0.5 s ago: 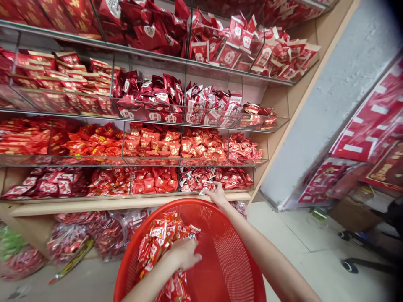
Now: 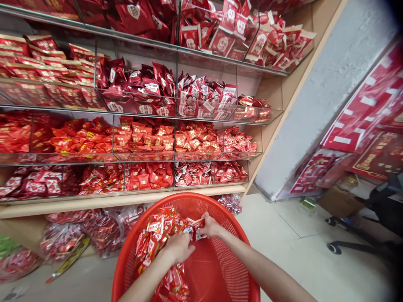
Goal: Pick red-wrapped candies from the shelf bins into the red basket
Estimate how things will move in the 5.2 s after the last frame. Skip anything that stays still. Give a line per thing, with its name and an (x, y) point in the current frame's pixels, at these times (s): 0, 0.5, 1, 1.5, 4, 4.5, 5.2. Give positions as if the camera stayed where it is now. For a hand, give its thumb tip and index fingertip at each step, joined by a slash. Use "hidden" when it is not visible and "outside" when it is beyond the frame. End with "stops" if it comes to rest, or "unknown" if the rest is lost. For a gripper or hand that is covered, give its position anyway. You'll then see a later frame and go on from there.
red plastic basket: (186, 260) (185, 258) (184, 256) (179, 245) (182, 245) (181, 247) (180, 251)
red and white candy packet: (200, 228) (198, 228) hidden hidden (191, 236) stops
red and white candy packet: hidden hidden hidden hidden (195, 182) (191, 227) (189, 217)
left hand: (194, 247)/(191, 245) (196, 253)/(193, 253) (196, 252)/(195, 250) (186, 215)/(186, 216) (152, 198)/(149, 198) unknown
right hand: (199, 233)/(201, 220) (202, 230)/(201, 219) (193, 245)/(187, 222) (191, 250)/(186, 221) (192, 188)/(194, 183) (197, 235)/(193, 224) (195, 224)/(191, 214)

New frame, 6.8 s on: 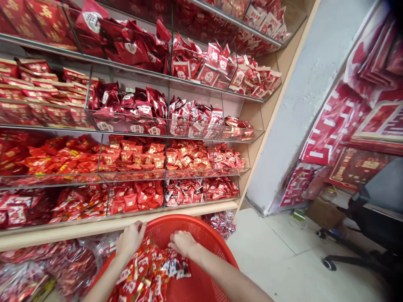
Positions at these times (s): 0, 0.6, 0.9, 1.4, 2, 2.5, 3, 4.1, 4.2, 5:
red plastic basket: (169, 271) (173, 270) (176, 273) (175, 284) (177, 295) (175, 289) (175, 285) (176, 285) (176, 286) (173, 293)
red and white candy packet: hidden hidden (195, 192) (199, 194) (169, 245) (167, 253) stops
red and white candy packet: hidden hidden hidden hidden hidden hidden hidden (179, 218) (177, 221) (175, 233)
left hand: (145, 223)/(144, 228) (145, 225)/(146, 227) (145, 226)/(146, 227) (146, 226)/(146, 227) (145, 227)/(146, 227) (145, 227)/(146, 226) (145, 228)/(145, 226) (145, 223)/(147, 222) (149, 221)/(152, 219) (169, 224)/(171, 228)
right hand: (170, 245)/(173, 247) (196, 196)/(189, 192) (196, 197)/(192, 197) (202, 196)/(199, 197) (175, 250)/(168, 248) (183, 236)/(175, 232) (193, 197)/(192, 196) (186, 221)/(190, 222) (184, 224)/(188, 225) (183, 227)/(182, 229)

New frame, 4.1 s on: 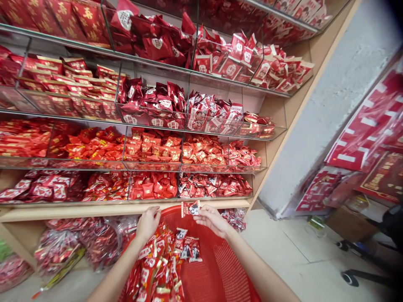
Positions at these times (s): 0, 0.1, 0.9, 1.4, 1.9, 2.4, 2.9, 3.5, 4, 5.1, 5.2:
red plastic basket: (188, 267) (188, 267) (186, 271) (183, 275) (182, 272) (188, 253) (187, 235) (191, 227) (188, 233) (180, 242) (179, 241)
red and white candy packet: (190, 208) (188, 211) (186, 221) (195, 235) (187, 238) stops
left hand: (161, 209)/(162, 208) (164, 207)/(166, 206) (184, 212)/(185, 216) (186, 214)/(186, 216) (155, 204)/(155, 204) (160, 213)/(158, 212) (157, 207)/(157, 208) (158, 206)/(158, 208) (157, 207)/(156, 208) (164, 204)/(162, 208) (163, 204)/(161, 208)
right hand: (199, 211)/(203, 213) (197, 214)/(201, 215) (196, 216)/(195, 218) (197, 233)/(197, 231) (196, 225)/(195, 218) (223, 216)/(220, 218) (218, 209)/(216, 218) (219, 207)/(216, 215) unknown

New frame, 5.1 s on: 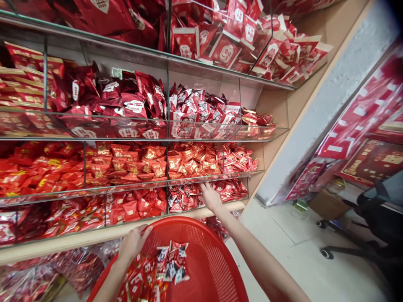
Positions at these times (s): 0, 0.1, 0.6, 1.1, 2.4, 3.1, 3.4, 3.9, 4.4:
red plastic basket: (173, 270) (172, 270) (172, 269) (172, 272) (174, 284) (172, 288) (170, 282) (173, 267) (171, 265)
red and white candy packet: hidden hidden hidden (205, 192) (198, 220) (191, 267) stops
right hand: (202, 196)/(200, 185) (202, 196)/(201, 185) (207, 193)/(203, 185) (203, 195)/(206, 188) (199, 226)/(197, 217) (190, 285)/(189, 261) (194, 248)/(191, 238) (198, 204)/(202, 197) (192, 205)/(197, 193)

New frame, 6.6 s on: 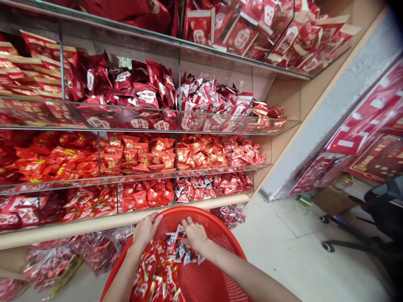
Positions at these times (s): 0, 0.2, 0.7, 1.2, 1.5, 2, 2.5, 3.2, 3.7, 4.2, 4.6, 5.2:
red plastic basket: (179, 265) (177, 263) (180, 257) (179, 244) (179, 244) (182, 248) (179, 257) (182, 264) (178, 262) (180, 258) (182, 253) (182, 250)
red and white candy packet: hidden hidden hidden hidden (190, 188) (200, 189) (177, 227) (180, 229) (184, 226) (186, 232) hidden hidden
left hand: (160, 215)/(158, 214) (160, 215)/(158, 215) (160, 215)/(158, 214) (161, 215)/(158, 214) (161, 215)/(158, 214) (160, 215)/(158, 215) (164, 211)/(167, 216) (177, 215)/(176, 221) (175, 213)/(176, 217) (159, 210)/(160, 210) (160, 214)/(159, 214) (159, 212)/(160, 214)
right hand: (183, 243)/(182, 224) (182, 226)/(184, 216) (201, 198)/(200, 197) (189, 182)/(190, 188) (186, 181)/(190, 185) (202, 190)/(203, 194) (185, 231)/(188, 235) (187, 232)/(188, 237) (189, 228)/(193, 234) (183, 231)/(191, 238) (203, 197)/(204, 204) (211, 175)/(207, 178)

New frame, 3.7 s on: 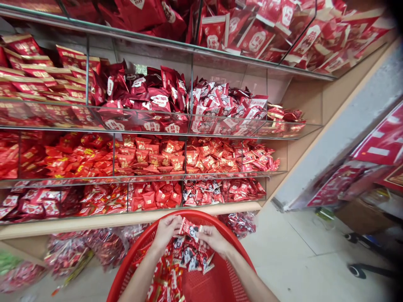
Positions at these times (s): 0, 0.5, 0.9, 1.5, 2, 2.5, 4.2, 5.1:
red plastic basket: (184, 267) (186, 262) (188, 258) (187, 254) (186, 263) (185, 266) (188, 270) (188, 264)
red and white candy packet: hidden hidden hidden (217, 187) (207, 207) (196, 231) (210, 251) (209, 245)
left hand: (182, 216)/(183, 220) (166, 211)/(167, 211) (167, 215)/(167, 215) (167, 213)/(167, 215) (170, 214)/(170, 211) (191, 217)/(190, 220) (160, 218)/(162, 218) (161, 217)/(162, 218)
right hand: (195, 232)/(199, 239) (190, 235)/(197, 243) (210, 201)/(212, 208) (220, 179)/(216, 182) (213, 212)/(211, 216) (206, 229)/(204, 233) (210, 239)/(210, 253) (211, 239)/(215, 249)

